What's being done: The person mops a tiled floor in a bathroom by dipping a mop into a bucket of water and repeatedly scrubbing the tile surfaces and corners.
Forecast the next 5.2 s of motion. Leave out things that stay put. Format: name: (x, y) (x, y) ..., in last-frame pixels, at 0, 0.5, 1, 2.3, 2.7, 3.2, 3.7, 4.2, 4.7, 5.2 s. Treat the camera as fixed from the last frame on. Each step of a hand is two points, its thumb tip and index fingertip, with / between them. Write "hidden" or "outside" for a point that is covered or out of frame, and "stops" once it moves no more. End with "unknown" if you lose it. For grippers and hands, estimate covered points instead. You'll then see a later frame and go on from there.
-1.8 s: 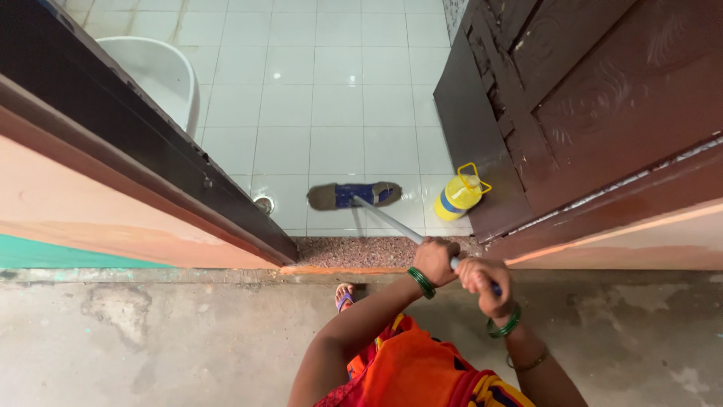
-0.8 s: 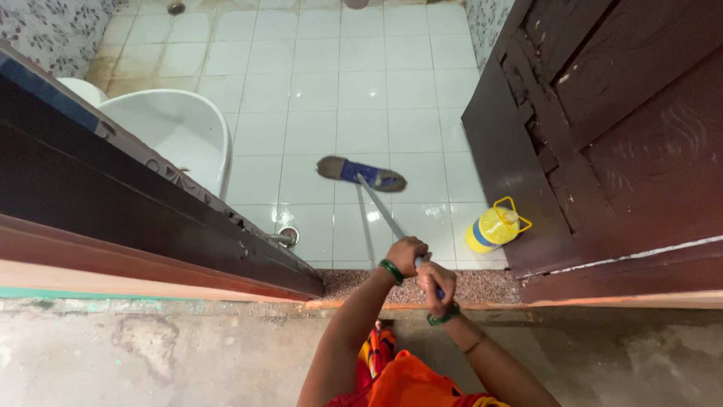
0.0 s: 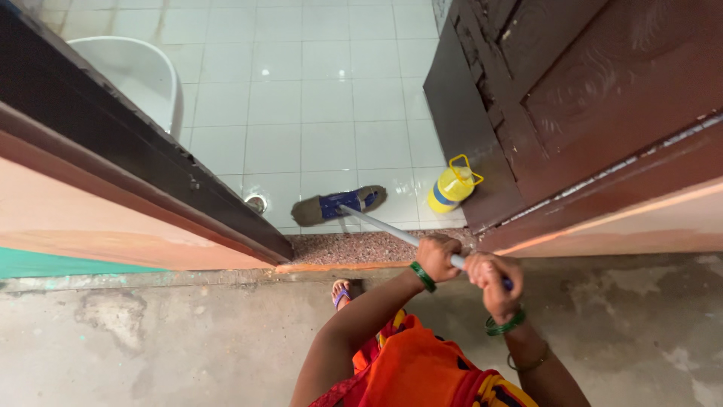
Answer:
flat mop with grey pole and blue head: (384, 227) (385, 206) (354, 154) (407, 238) (394, 170) (428, 207) (422, 260) (351, 178) (385, 157) (415, 225)
left hand: (468, 256)/(456, 256) (456, 253)/(443, 255) (382, 212)/(376, 211) (461, 293)/(447, 282) (422, 234)/(415, 230) (478, 261)/(467, 261) (486, 283)/(476, 289) (394, 222)/(387, 225) (426, 212)/(417, 209) (468, 281)/(463, 273)
right hand: (489, 262)/(488, 284) (455, 268)/(452, 279) (356, 224)/(359, 228) (455, 318)/(459, 325) (403, 252)/(411, 258) (488, 293)/(489, 302) (521, 325)/(513, 333) (383, 258)/(394, 255) (409, 216)/(412, 226) (485, 296)/(478, 308)

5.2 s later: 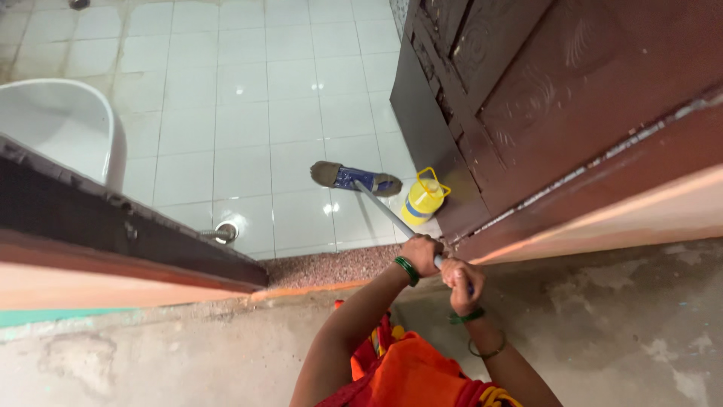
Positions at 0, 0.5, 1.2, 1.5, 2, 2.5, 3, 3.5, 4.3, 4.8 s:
flat mop with grey pole and blue head: (387, 213) (394, 281) (310, 217) (288, 223) (332, 266) (335, 261) (285, 213) (304, 232) (336, 248) (297, 207)
left hand: (445, 262)/(439, 256) (477, 308)/(471, 301) (371, 267)/(366, 265) (353, 272)/(348, 270) (423, 293)/(408, 295) (414, 296)/(399, 297) (338, 278)/(331, 272) (375, 277)/(368, 273) (409, 291)/(399, 286) (345, 265)/(338, 263)
right hand: (459, 269)/(454, 283) (537, 333)/(526, 338) (351, 292)/(352, 290) (339, 300)/(348, 300) (442, 316)/(436, 329) (413, 346)/(413, 343) (311, 314)/(322, 312) (376, 314)/(369, 303) (414, 307)/(410, 316) (324, 289)/(329, 293)

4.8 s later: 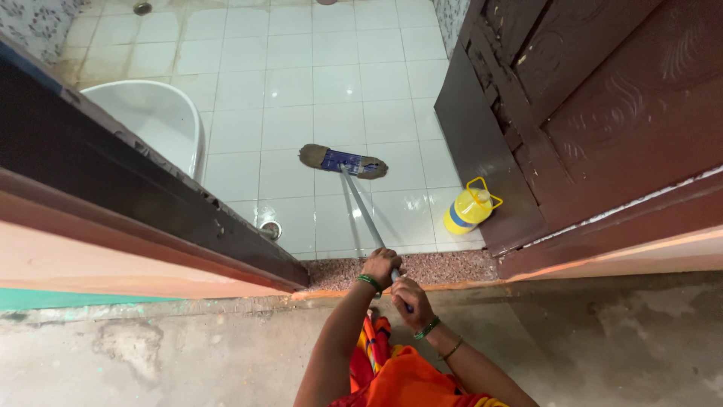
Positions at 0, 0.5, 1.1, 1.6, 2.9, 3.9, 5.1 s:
flat mop with grey pole and blue head: (364, 210) (411, 271) (408, 243) (376, 200) (399, 218) (358, 123) (327, 31)
left hand: (405, 271)/(397, 269) (477, 310)/(461, 311) (460, 299)/(448, 293) (394, 266)/(395, 262) (448, 269)/(439, 266) (405, 164)/(396, 170) (356, 63)/(350, 68)
right hand: (393, 295)/(397, 299) (478, 356)/(486, 366) (461, 322)/(460, 331) (371, 294)/(381, 293) (457, 282)/(448, 289) (396, 149)/(393, 160) (336, 43)/(343, 47)

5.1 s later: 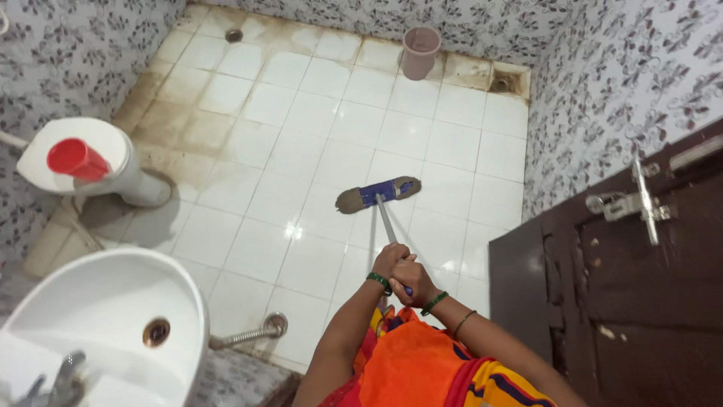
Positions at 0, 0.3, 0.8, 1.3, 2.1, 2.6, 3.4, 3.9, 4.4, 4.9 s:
flat mop with grey pole and blue head: (387, 225) (388, 180) (401, 125) (395, 55) outside outside outside outside outside outside
left hand: (415, 258)/(405, 260) (417, 210)/(407, 215) (426, 156)/(417, 162) (419, 82)/(411, 89) outside outside outside outside outside outside
right hand: (393, 280)/(401, 285) (401, 219)/(405, 226) (416, 152)/(420, 158) (412, 63)/(417, 72) outside outside outside outside outside outside

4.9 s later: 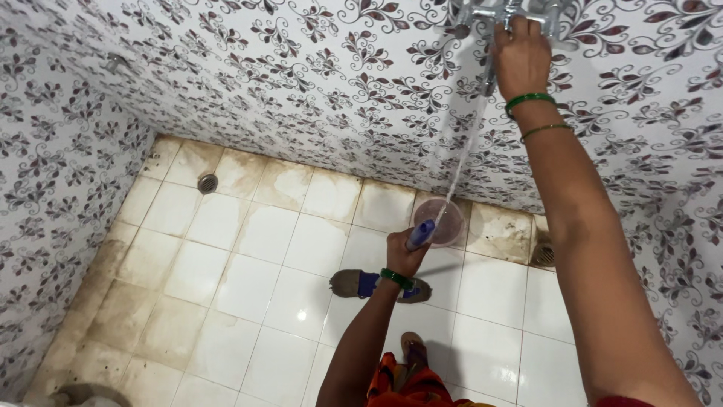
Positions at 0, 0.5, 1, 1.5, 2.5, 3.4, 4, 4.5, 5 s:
left hand: (430, 239)/(424, 241) (428, 239)/(425, 236) (428, 240)/(422, 240) (426, 238)/(422, 237) (427, 239)/(423, 237) (430, 238)/(425, 238) (436, 232)/(428, 236) (451, 227)/(443, 225) (445, 227)/(441, 222)
right hand: (498, 48)/(501, 33) (494, 42)/(501, 39) (494, 33)/(505, 33) (493, 34)/(505, 34) (495, 31)/(505, 34) (500, 31)/(509, 22) (490, 39)/(501, 32) (479, 45)/(496, 27) (479, 45)/(494, 31)

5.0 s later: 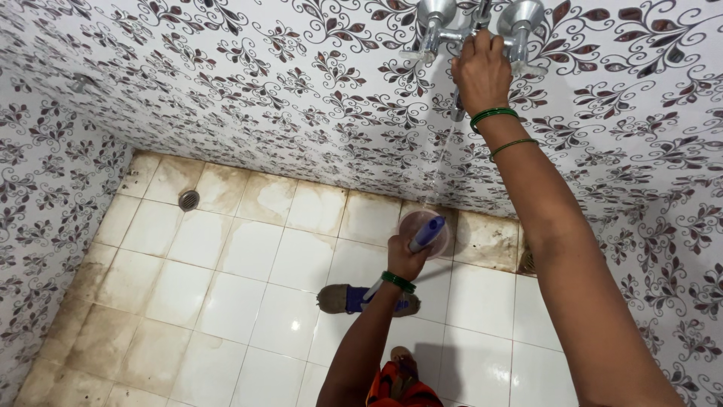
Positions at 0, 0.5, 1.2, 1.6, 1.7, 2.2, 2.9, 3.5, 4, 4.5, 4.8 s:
flat mop with grey pole and blue head: (378, 285) (377, 287) (368, 201) (385, 152) (379, 154) (339, 180) (325, 321) outside outside outside outside
pink plastic bucket: (425, 233) (425, 233) (425, 233) (432, 233) (433, 235) (435, 253) outside outside outside outside outside
left hand: (431, 244)/(427, 239) (427, 248)/(422, 246) (368, 186)/(357, 192) (382, 136)/(369, 146) (368, 134)/(358, 142) (309, 159)/(304, 163) (293, 328)/(280, 342) outside outside outside outside
right hand: (457, 59)/(471, 46) (455, 70)/(471, 41) (424, 260)/(424, 257) (423, 253)/(424, 250) (424, 257)/(424, 255) (433, 274)/(434, 275) outside outside outside outside outside

